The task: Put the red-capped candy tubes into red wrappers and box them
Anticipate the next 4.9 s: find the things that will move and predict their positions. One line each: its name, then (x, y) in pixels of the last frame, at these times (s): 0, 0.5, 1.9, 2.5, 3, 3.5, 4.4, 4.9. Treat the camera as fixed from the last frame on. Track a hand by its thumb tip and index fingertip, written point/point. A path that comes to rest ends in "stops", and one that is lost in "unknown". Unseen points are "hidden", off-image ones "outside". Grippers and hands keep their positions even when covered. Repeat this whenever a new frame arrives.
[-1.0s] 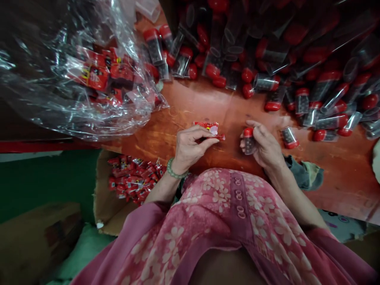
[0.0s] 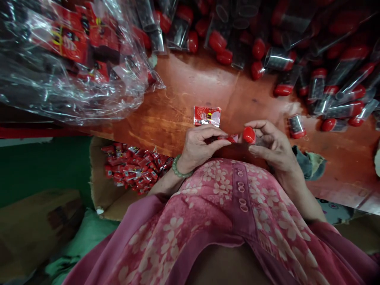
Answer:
red printed wrapper: (232, 139) (228, 141) (232, 139) (224, 133) (228, 126) (233, 119) (226, 90) (229, 89)
red-capped candy tube: (249, 136) (241, 138) (239, 138) (238, 136) (241, 135) (248, 133) (240, 116) (242, 114)
left hand: (233, 144)/(227, 141) (234, 146)/(230, 141) (235, 137)/(232, 143) (233, 134)/(231, 134) (236, 129)/(232, 129) (250, 130)/(243, 127) (243, 100)/(239, 102) (247, 100)/(245, 106)
right hand: (248, 146)/(245, 127) (249, 139)/(237, 136) (241, 138)/(231, 139) (239, 134)/(230, 133) (246, 129)/(238, 126) (254, 126)/(246, 126) (242, 119)/(235, 120) (240, 119)/(235, 119)

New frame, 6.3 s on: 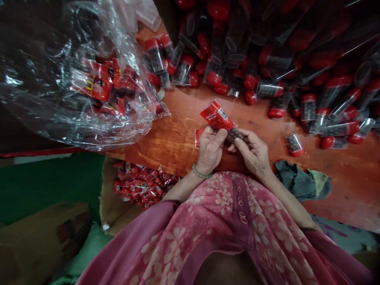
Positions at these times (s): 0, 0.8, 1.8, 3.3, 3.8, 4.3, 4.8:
red printed wrapper: (217, 117) (216, 121) (222, 124) (229, 138) (199, 159) hidden hidden
red-capped candy tube: (233, 133) (229, 133) (227, 131) (229, 139) (199, 159) hidden hidden
red-capped candy tube: (294, 145) (294, 145) (294, 145) (294, 145) (294, 145) (298, 144) (270, 149)
left hand: (229, 128)/(229, 127) (228, 125)/(230, 126) (233, 130)/(235, 132) (236, 142)/(247, 136) (206, 167)/(213, 159) (150, 175)/(145, 165) (209, 149)/(215, 138)
right hand: (236, 141)/(232, 133) (230, 140)/(229, 134) (233, 140)/(235, 132) (235, 150)/(237, 142) (225, 167)/(223, 160) (287, 146)/(297, 136) (284, 142)/(281, 126)

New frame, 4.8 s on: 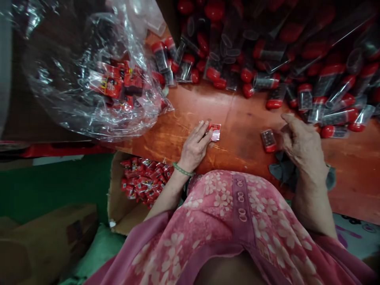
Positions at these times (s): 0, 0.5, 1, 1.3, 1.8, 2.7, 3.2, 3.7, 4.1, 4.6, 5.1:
red printed wrapper: (213, 132) (210, 130) (210, 126) (211, 128) (212, 130) (216, 148) (218, 152) (213, 146) (214, 147) (217, 145) (224, 155)
red-capped candy tube: (269, 140) (253, 147) (239, 143) (239, 140) (238, 138) (237, 147) (238, 155) (227, 149) (227, 151) (235, 151) (249, 159)
left hand: (210, 142)/(215, 131) (210, 139)/(214, 134) (215, 139)/(215, 132) (212, 138)/(214, 134) (218, 144)/(215, 143) (217, 153)/(213, 153) (220, 159)/(216, 158) (210, 144)/(214, 143) (215, 150)/(215, 154) (220, 152)/(218, 153) (224, 163)/(219, 161)
right hand: (281, 131)/(278, 117) (262, 144)/(248, 135) (240, 146)/(243, 135) (241, 145)/(240, 137) (237, 144)/(235, 138) (238, 153)/(236, 144) (241, 160)/(237, 154) (225, 159)/(228, 146) (217, 159)/(230, 148) (222, 155)/(235, 149) (250, 163)/(246, 153)

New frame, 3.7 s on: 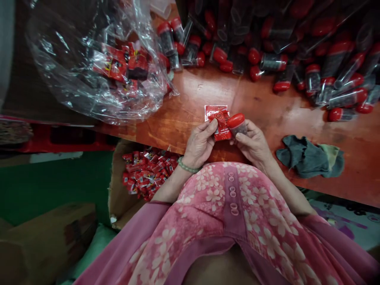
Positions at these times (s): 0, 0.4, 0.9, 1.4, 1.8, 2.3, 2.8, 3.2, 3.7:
red printed wrapper: (221, 125) (222, 127) (226, 126) (233, 134) (234, 138) (235, 141) (233, 144) (230, 144) (230, 140)
red-capped candy tube: (237, 125) (237, 127) (245, 129) (262, 131) (257, 138) (256, 140) (247, 142) (244, 139) (239, 135)
left hand: (220, 120)/(222, 123) (225, 125)/(223, 134) (230, 129)/(226, 134) (234, 141)/(228, 141) (237, 143)/(231, 142) (239, 145)/(232, 145) (239, 148)/(234, 146) (241, 149)/(238, 152) (240, 143)/(235, 151)
right hand: (236, 135)/(236, 126) (227, 137)/(238, 128) (231, 134)/(243, 130) (263, 137)/(258, 127) (258, 145)/(249, 137) (258, 145)/(249, 140) (247, 145)/(243, 143) (240, 143)/(238, 145) (236, 138)/(234, 140)

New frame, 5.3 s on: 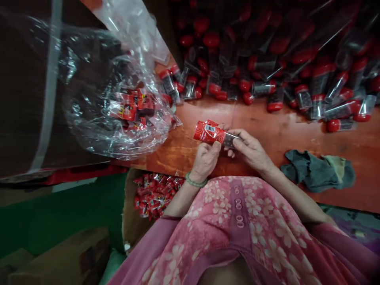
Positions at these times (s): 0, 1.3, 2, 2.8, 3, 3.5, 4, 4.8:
red printed wrapper: (208, 132) (199, 124) (208, 117) (210, 123) (212, 127) (211, 124) (226, 129) hidden
red-capped candy tube: (227, 139) (221, 138) (225, 133) (226, 133) (225, 133) (225, 133) (227, 129) hidden
dark gray-green cloth: (318, 171) (318, 171) (318, 171) (318, 171) (318, 171) (318, 171) (318, 171) (311, 170)
left hand: (220, 142)/(227, 137) (211, 130)/(218, 127) (213, 127)/(224, 134) (221, 129)/(228, 128) (222, 135)/(231, 128) (218, 125)/(224, 125) (234, 134)/(239, 137) (160, 191)/(152, 174)
right hand: (233, 141)/(226, 135) (219, 144)/(217, 141) (223, 138)/(221, 139) (222, 139)/(222, 144) (223, 138)/(221, 143) (223, 140)/(224, 136) (232, 142)/(241, 140) (302, 165)/(302, 150)

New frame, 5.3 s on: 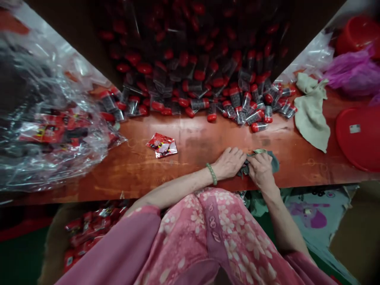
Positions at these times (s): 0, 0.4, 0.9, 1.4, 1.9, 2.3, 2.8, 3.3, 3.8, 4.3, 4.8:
red printed wrapper: (164, 146) (164, 146) (164, 146) (164, 147) (157, 161) (163, 174) (167, 171) (168, 167) (173, 169) (177, 172) (179, 174)
red-capped candy tube: hidden hidden hidden (253, 99) (191, 148) (177, 157) (181, 158) (190, 157) (189, 166) (190, 168) (189, 170)
dark gray-green cloth: (256, 162) (252, 166) (233, 166) stops
left hand: (244, 164)/(243, 156) (252, 161)/(243, 162) (175, 152)/(166, 138) (166, 158)/(165, 147) (161, 159)/(164, 163) (164, 163)/(166, 164) (167, 170)/(171, 172) (170, 173)/(167, 171) (173, 173)/(173, 172) (177, 174)/(177, 175) (181, 176)/(182, 174)
right hand: (249, 161)/(243, 158) (251, 160)/(247, 158) (241, 105)/(257, 99) (246, 111)/(246, 103) (172, 161)/(174, 152) (160, 169)/(169, 166) (164, 170)/(171, 160) (183, 169)/(184, 163) (186, 167)/(186, 169) (188, 171)/(187, 169) (191, 174)/(190, 173)

